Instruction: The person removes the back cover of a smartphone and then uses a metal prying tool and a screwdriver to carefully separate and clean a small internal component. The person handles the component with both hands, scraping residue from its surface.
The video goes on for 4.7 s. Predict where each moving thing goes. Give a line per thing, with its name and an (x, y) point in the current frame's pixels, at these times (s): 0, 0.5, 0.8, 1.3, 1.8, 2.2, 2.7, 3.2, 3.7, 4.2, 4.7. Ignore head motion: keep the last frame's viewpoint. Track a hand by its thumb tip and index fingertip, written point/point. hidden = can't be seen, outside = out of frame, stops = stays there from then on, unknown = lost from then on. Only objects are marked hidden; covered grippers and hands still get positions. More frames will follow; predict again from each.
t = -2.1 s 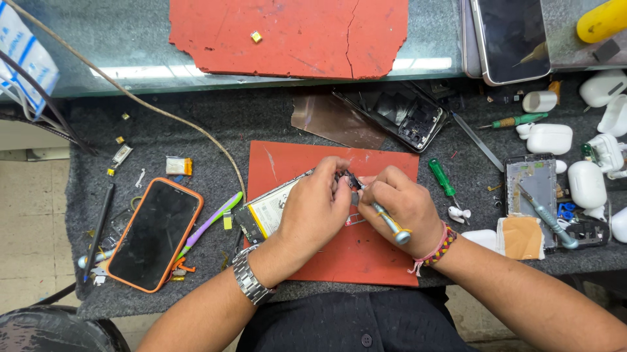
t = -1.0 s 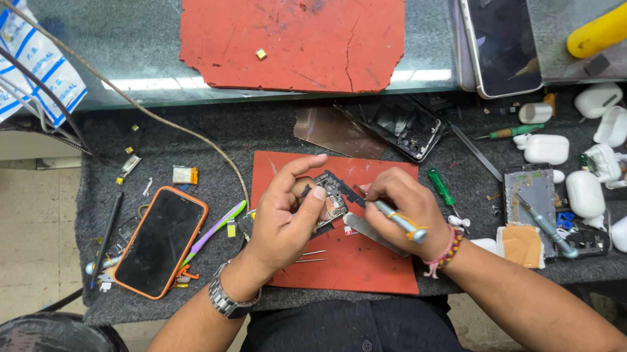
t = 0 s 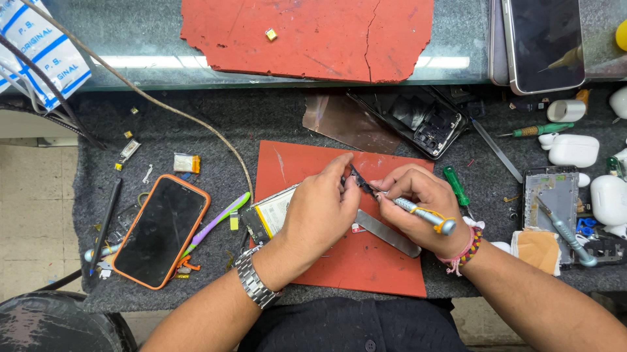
light blue screwdriver with rubber band: (419, 212) (413, 219) (407, 221) (416, 223) (414, 224) (406, 224) (404, 216) (408, 207) (419, 202) (412, 208) (411, 194)
left hand: (354, 180)/(349, 157) (355, 180)/(352, 158) (353, 179)/(352, 159) (355, 179)/(354, 156) (356, 180)/(353, 158) (354, 178)/(353, 158) (353, 183)/(353, 160) (344, 185)/(345, 165) (354, 186)/(354, 163) (353, 184)/(353, 162) (348, 196)/(350, 164)
right hand: (382, 199)/(394, 199) (378, 203)/(386, 201) (374, 200)/(380, 197) (379, 200)/(390, 199) (376, 201)/(387, 200) (374, 201)/(383, 198) (373, 198)/(381, 193) (374, 192)/(383, 191) (381, 195)/(390, 194) (374, 196)/(384, 194) (373, 183)/(382, 182)

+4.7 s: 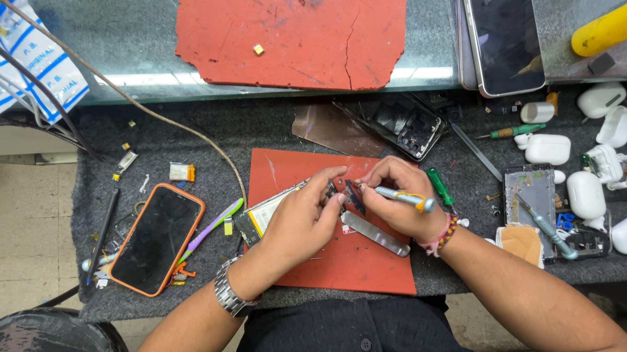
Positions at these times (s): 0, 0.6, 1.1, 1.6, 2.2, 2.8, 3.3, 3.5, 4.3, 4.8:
light blue screwdriver with rubber band: (401, 197) (408, 215) (404, 224) (450, 193) (463, 214) (427, 218) (420, 217) (426, 217) stops
small black phone component: (351, 196) (360, 210) (361, 207) (360, 214) (367, 202) (360, 201) (351, 201) (354, 205) (361, 204) (363, 202)
left hand: (340, 200)/(341, 170) (350, 211)/(353, 175) (354, 217)/(361, 184) (341, 209)/(352, 174) (339, 207)/(353, 174) (358, 218)/(360, 191) (353, 208)/(365, 194) (358, 216)/(368, 194) (361, 220)/(366, 199) (346, 196)/(366, 213)
right hand: (364, 188)/(372, 186) (370, 209)/(366, 203) (371, 207)/(367, 199) (415, 180)/(402, 186) (421, 202)/(415, 209) (382, 209)/(379, 201) (378, 204)/(376, 193) (383, 200)/(379, 191) (382, 203)/(380, 195) (383, 206)/(380, 195)

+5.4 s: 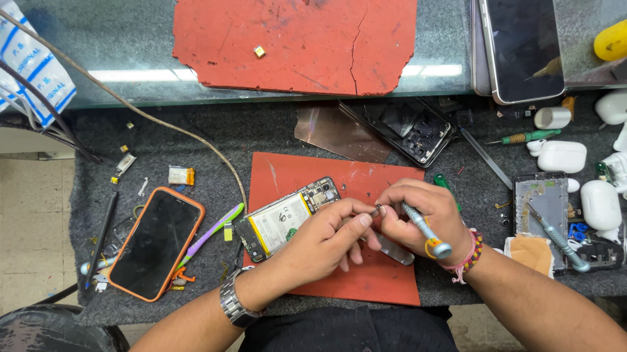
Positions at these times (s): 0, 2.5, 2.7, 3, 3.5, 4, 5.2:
light blue screwdriver with rubber band: (425, 231) hidden (622, 185) (557, 195) stops
tan and white cloth pad: (531, 252) (531, 252) (531, 252) (531, 252) (531, 256) (469, 268) hidden
right hand: (384, 211)/(384, 205) (609, 198)/(618, 185) (595, 186)/(607, 176) (548, 228)/(561, 204) (531, 261)/(542, 242) (482, 257)/(496, 227) outside

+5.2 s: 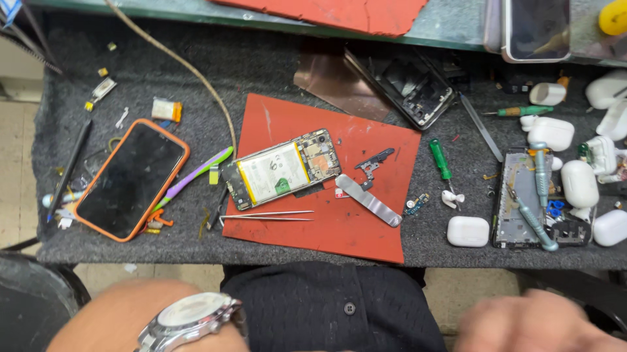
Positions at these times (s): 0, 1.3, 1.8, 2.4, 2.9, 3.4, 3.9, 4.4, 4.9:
flat metal prying tool: (368, 200) (368, 200) (368, 200) (368, 200) (368, 193) (438, 150) (437, 141) (435, 133) (435, 133)
opened smartphone with exposed battery: (281, 169) (281, 169) (281, 169) (281, 169) (290, 168) (303, 150) (305, 153) (290, 146) (290, 146)

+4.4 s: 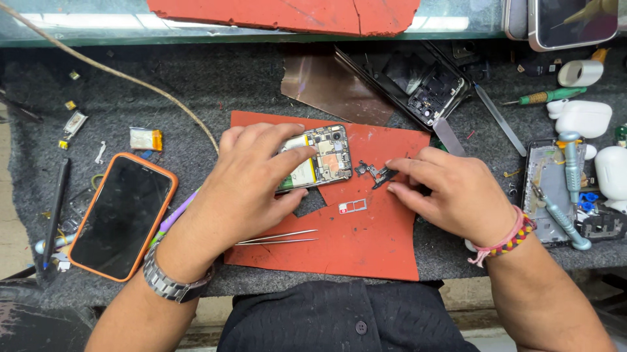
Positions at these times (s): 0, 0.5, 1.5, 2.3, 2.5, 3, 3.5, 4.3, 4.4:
small black phone component: (378, 175) (375, 178) (374, 186) (372, 179) (379, 184) (363, 190) (360, 191) (357, 188) (356, 187)
SIM card tray: (353, 206) (353, 206) (353, 206) (353, 206) (353, 206) (353, 206) (353, 206) (358, 227) (359, 227)
left hand: (300, 195)/(311, 151) (319, 192)/(331, 160) (356, 190)/(354, 186) (358, 202)/(363, 179) (359, 199)/(363, 189) (349, 191)/(359, 167) (348, 192)/(346, 180) (340, 188)/(338, 189) (341, 188)/(339, 188)
right hand: (394, 190)/(393, 169) (386, 192)/(384, 169) (390, 198)/(385, 180) (402, 190)/(399, 178) (405, 189)/(395, 186) (393, 199)/(393, 186) (388, 198)/(384, 187) (378, 230)/(370, 217) (378, 232)/(371, 219)

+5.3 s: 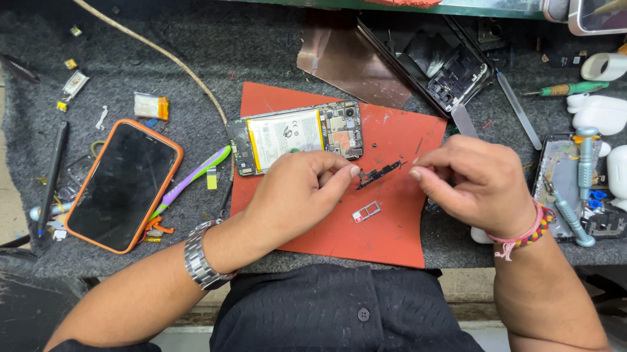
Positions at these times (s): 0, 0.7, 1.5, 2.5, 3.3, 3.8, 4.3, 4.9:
thin metal scalpel: (518, 110) (518, 110) (481, 145) (520, 109) stops
green-handled screwdriver: (465, 140) (465, 140) (465, 140) (465, 140) (466, 144) (456, 195) (427, 202) (423, 216)
left hand: (351, 174)/(350, 177) (350, 187)/(351, 171) (356, 200)/(357, 177) (346, 199)/(348, 181) (348, 198)/(350, 180) (350, 198)/(351, 181) stops
right hand: (417, 171)/(421, 167) (521, 117)/(544, 100) (472, 151)/(468, 141) (457, 143)/(474, 127) (458, 162)/(469, 139) (404, 188)/(421, 189) (385, 192)/(407, 194) (379, 191)/(397, 196)

